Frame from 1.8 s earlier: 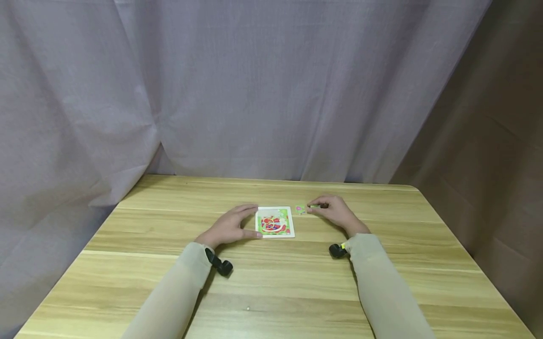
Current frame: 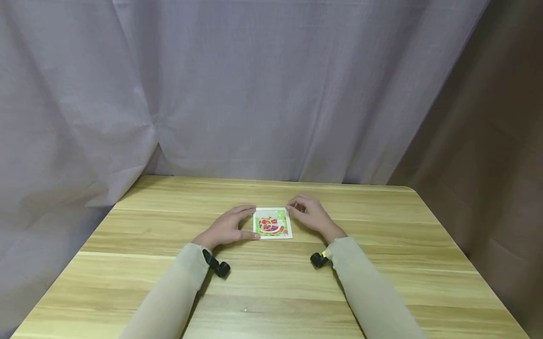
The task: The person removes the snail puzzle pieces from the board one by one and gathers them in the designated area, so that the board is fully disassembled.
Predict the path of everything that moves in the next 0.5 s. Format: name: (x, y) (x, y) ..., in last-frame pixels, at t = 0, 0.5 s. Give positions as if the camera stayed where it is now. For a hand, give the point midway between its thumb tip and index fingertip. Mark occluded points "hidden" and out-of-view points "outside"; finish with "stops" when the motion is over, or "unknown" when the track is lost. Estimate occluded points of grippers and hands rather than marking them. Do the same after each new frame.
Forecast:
right hand: (296, 207) (286, 211)

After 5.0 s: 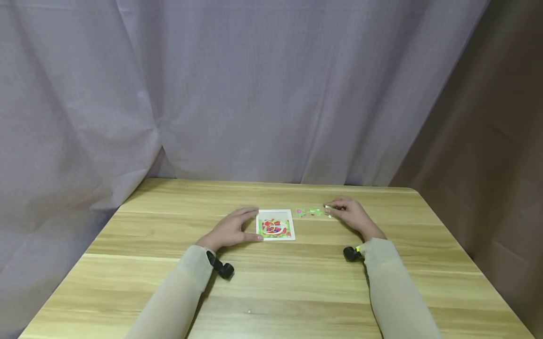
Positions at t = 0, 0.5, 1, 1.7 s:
right hand: (333, 208) (333, 208) (333, 207) (272, 221)

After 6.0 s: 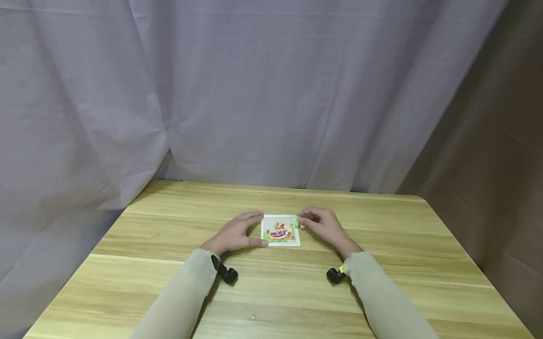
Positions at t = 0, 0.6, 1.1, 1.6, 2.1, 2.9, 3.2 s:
right hand: (308, 217) (313, 225) stops

